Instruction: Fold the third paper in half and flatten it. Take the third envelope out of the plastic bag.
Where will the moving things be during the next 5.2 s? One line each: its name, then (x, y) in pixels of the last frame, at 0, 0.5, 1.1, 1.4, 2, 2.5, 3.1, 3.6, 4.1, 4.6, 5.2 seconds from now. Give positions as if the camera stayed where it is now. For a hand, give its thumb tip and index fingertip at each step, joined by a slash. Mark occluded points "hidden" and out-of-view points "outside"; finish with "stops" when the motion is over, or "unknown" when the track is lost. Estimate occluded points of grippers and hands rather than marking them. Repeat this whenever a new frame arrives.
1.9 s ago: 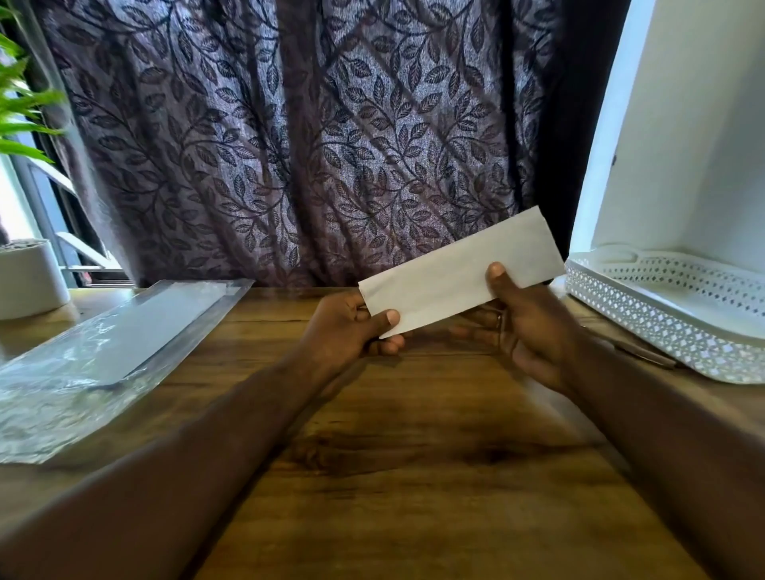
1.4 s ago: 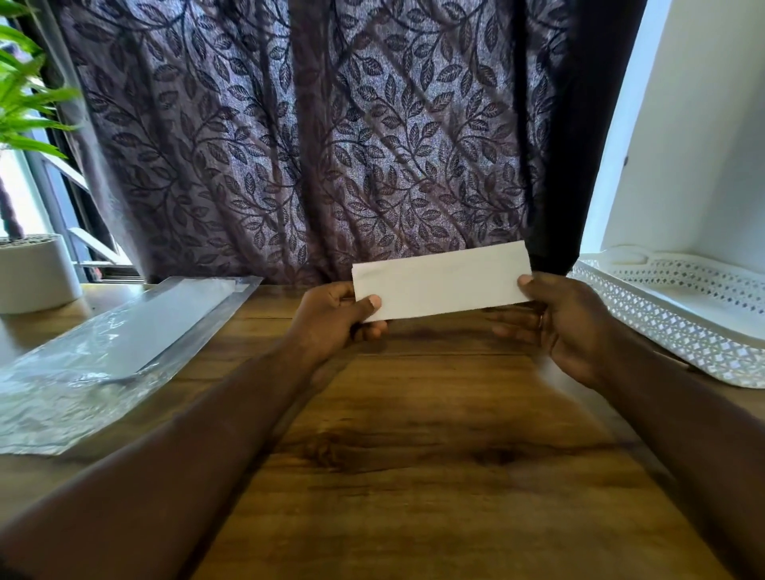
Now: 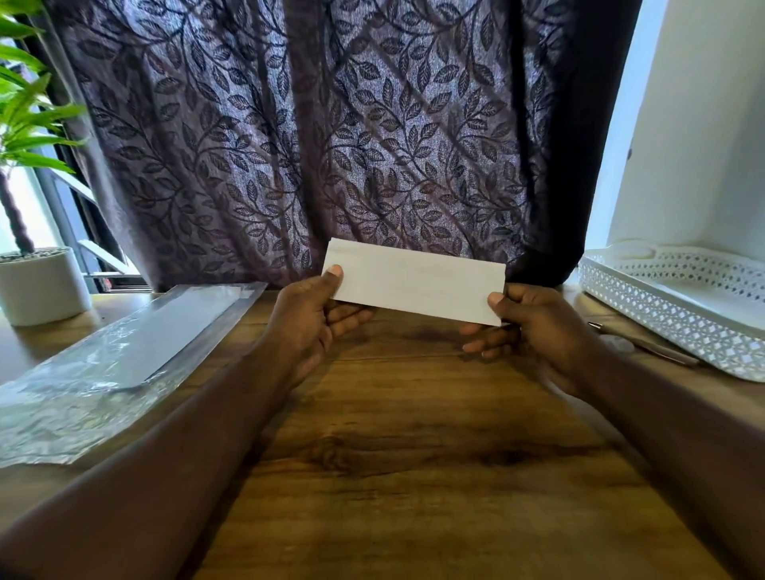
folded white paper: (415, 282) (418, 356) stops
white envelope: (165, 330) (165, 330) (165, 330) (165, 330) (165, 330) (165, 330) (152, 333) (124, 331) (75, 313) (181, 225) (358, 245)
clear plastic bag: (117, 371) (117, 371) (117, 371) (117, 371) (123, 361) (127, 355) (126, 354) (127, 345) (144, 387) (117, 397) (122, 369)
left hand: (337, 271)/(352, 276) (357, 339)/(355, 332) (358, 334)/(360, 338) (301, 362)/(310, 363) (13, 425)/outside (10, 421)/outside (4, 421)/outside (2, 422)/outside (21, 418)/outside (16, 415)/outside (201, 123)/(289, 198)
right hand: (490, 297)/(470, 298) (483, 343)/(484, 327) (454, 338)/(451, 333) (337, 374)/(336, 364) (22, 452)/(2, 434) (17, 432)/(40, 415) (34, 421)/(75, 403) (17, 409)/(20, 398) outside (12, 11)/outside (304, 136)/(296, 121)

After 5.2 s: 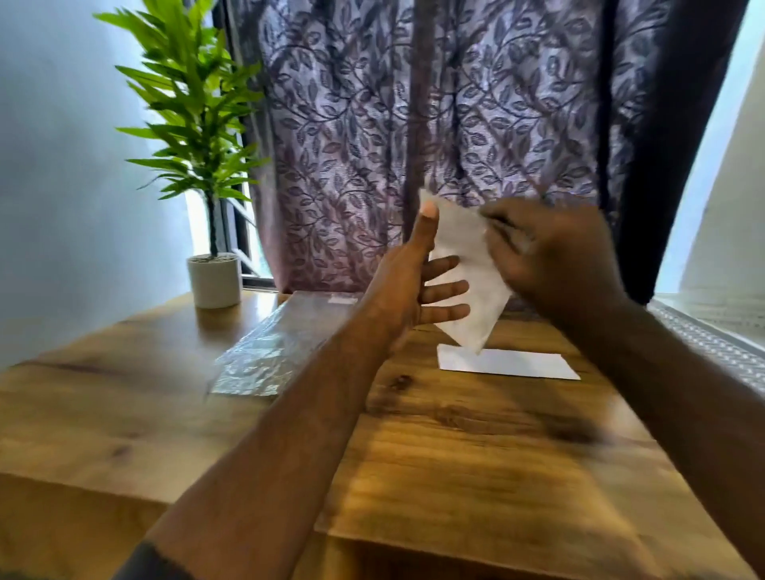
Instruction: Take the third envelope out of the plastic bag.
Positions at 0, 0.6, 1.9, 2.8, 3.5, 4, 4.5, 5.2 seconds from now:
white envelope: (472, 273) (471, 310) (479, 363) (471, 380) (452, 400) (446, 406) (448, 402) (456, 390)
left hand: (442, 210)/(453, 243) (437, 281)/(448, 269) (398, 343)/(402, 329) (520, 323)/(517, 324) (521, 326)/(524, 329) (510, 332)/(511, 334) (517, 337)/(519, 336) (513, 334)/(506, 337)
right hand: (491, 218)/(484, 208) (549, 314)/(550, 319) (581, 348)/(572, 341) (559, 346)/(552, 332) (553, 331)/(551, 337) (535, 358)/(537, 365) (539, 377)/(527, 367) (541, 358)/(545, 351)

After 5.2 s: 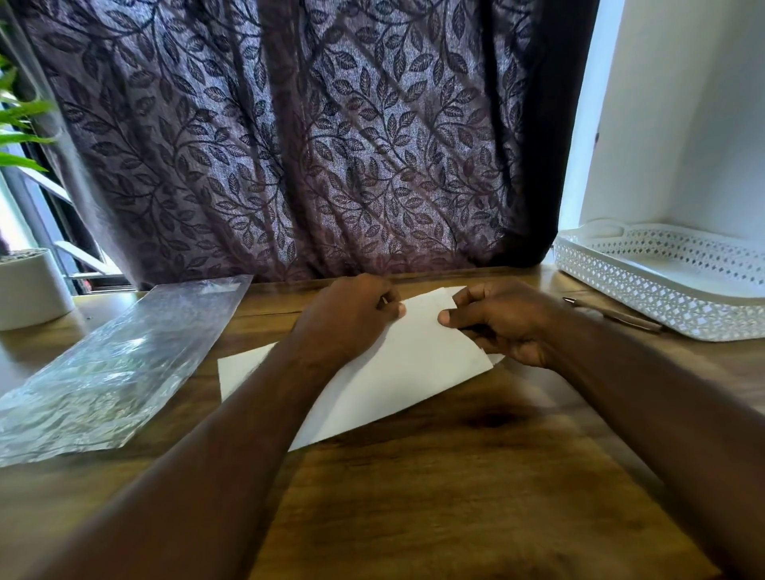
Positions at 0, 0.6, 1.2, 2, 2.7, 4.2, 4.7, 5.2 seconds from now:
folded white paper: (496, 358) (496, 358) (496, 358) (496, 358) (450, 330) hidden hidden hidden
white envelope: (365, 373) (361, 364) (371, 294) (314, 299) (307, 308) (361, 320) (354, 327) (352, 331)
left hand: (405, 301)/(399, 306) (396, 287)/(397, 291) (443, 367)/(439, 239) (361, 320)/(370, 234) (370, 328)/(352, 235) (433, 354)/(422, 242) (425, 350)/(416, 245) (420, 351)/(419, 251)
right hand: (440, 325)/(444, 316) (440, 297)/(416, 305) (466, 254)/(435, 267) (479, 287)/(474, 294) (477, 331)/(473, 311) (465, 276)/(473, 254) (438, 258)/(440, 266) (430, 275)/(432, 276)

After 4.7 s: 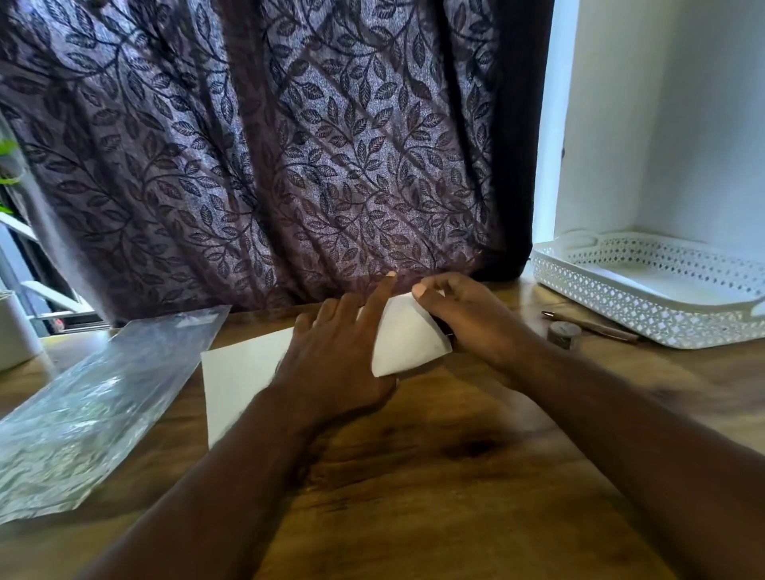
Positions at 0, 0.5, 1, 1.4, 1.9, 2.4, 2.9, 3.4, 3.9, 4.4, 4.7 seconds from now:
white envelope: (329, 359) (327, 363) (332, 367) (328, 359) (397, 386) (404, 421) (397, 439) (407, 446) (409, 455) (404, 450) (397, 455)
left hand: (404, 377)/(387, 271) (398, 378)/(392, 276) (413, 386)/(402, 280) (420, 390)/(384, 273) (403, 323)/(363, 298) (370, 330)/(366, 313) (369, 314)/(369, 324) (376, 340)/(376, 342) (388, 340)/(390, 344) (371, 333)/(372, 334) (371, 342)/(373, 349)
right hand: (410, 283)/(414, 290) (403, 301)/(407, 300) (393, 326)/(407, 298) (420, 313)/(423, 322) (468, 304)/(467, 289) (432, 321)/(411, 312) (439, 312)/(416, 323) (415, 341)/(415, 340) (398, 345)/(405, 356) (425, 342)/(425, 353) (423, 344)/(421, 356)

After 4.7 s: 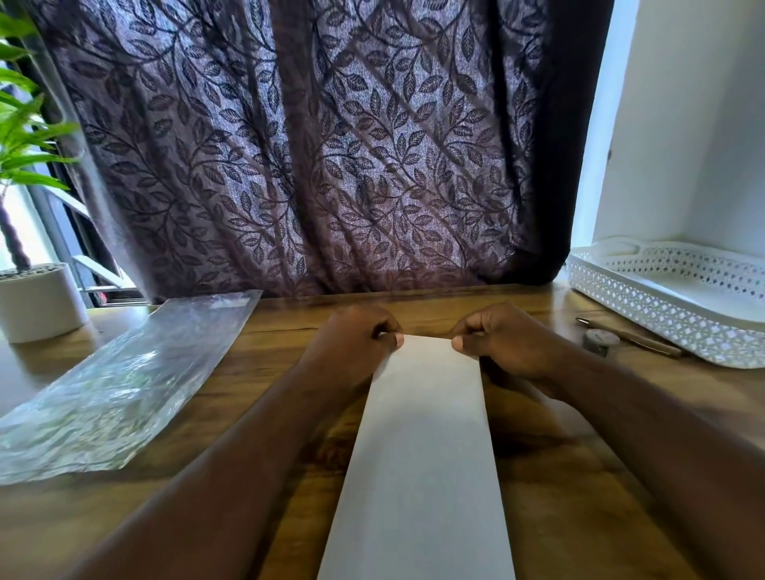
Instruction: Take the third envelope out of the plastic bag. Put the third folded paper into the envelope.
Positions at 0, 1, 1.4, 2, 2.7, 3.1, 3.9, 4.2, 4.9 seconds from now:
white envelope: (422, 448) (409, 415) (395, 356) (430, 335) (469, 414) (409, 373) (395, 389) stops
roll of stamps: (600, 343) (600, 343) (600, 343) (600, 343) (600, 343) (600, 343) (600, 343) (605, 349) (544, 335)
left hand: (400, 335)/(402, 342) (399, 330)/(403, 350) (383, 322)/(398, 331) (396, 299)/(416, 323) (366, 320)/(365, 321) (314, 339)/(315, 324) (414, 338)/(389, 345) (528, 354)/(525, 343) (526, 345)/(532, 318)
right hand: (453, 341)/(450, 353) (486, 315)/(478, 322) (508, 260)/(470, 269) (457, 293)/(453, 302) (434, 354)/(450, 359) (498, 349)/(488, 339) (570, 285)/(553, 290) (598, 352)/(604, 339) (546, 363)/(540, 344)

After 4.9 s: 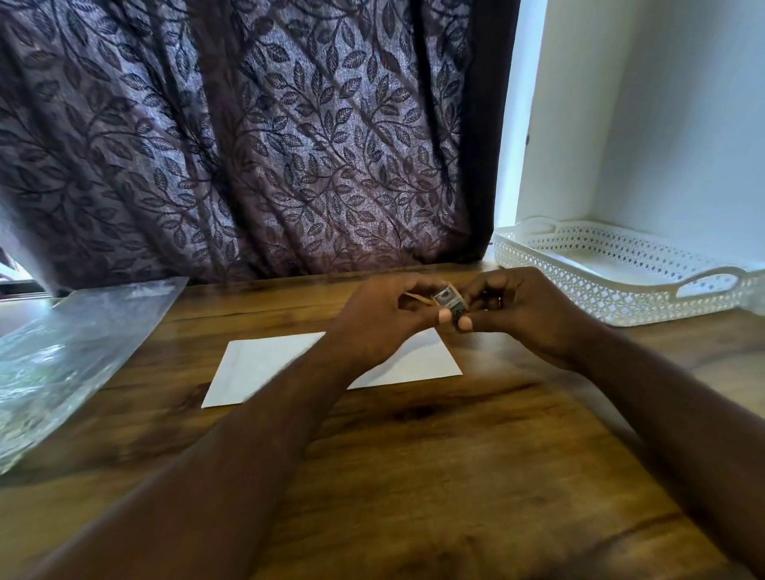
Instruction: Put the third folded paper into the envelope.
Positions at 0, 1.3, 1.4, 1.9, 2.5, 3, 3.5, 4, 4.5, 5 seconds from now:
white envelope: (313, 361) (313, 361) (313, 361) (313, 361) (313, 361) (313, 361) (313, 361) (313, 361) (313, 361) (331, 364)
roll of stamps: (452, 301) (453, 315) (454, 311) (453, 313) (461, 303) (506, 315) hidden hidden hidden hidden
single postage stamp: hidden hidden hidden hidden (426, 287) (422, 299) (458, 316) (456, 329) (448, 310) (418, 318)
left hand: (445, 315)/(449, 290) (427, 298)/(428, 301) (424, 293)/(426, 296) (438, 303)/(429, 307) (421, 279)/(422, 287) (415, 290)/(418, 294) (448, 323)/(414, 312) (431, 328)/(418, 318) (409, 355)/(399, 332) (402, 336)/(396, 329)
right hand: (462, 331)/(458, 314) (462, 327)/(457, 316) (463, 324)/(459, 314) (457, 325)/(462, 318) (474, 318)/(471, 306) (498, 324)/(506, 287) (468, 280)/(465, 318) (457, 330)/(468, 342) (445, 311)/(457, 325) (423, 319)/(441, 322)

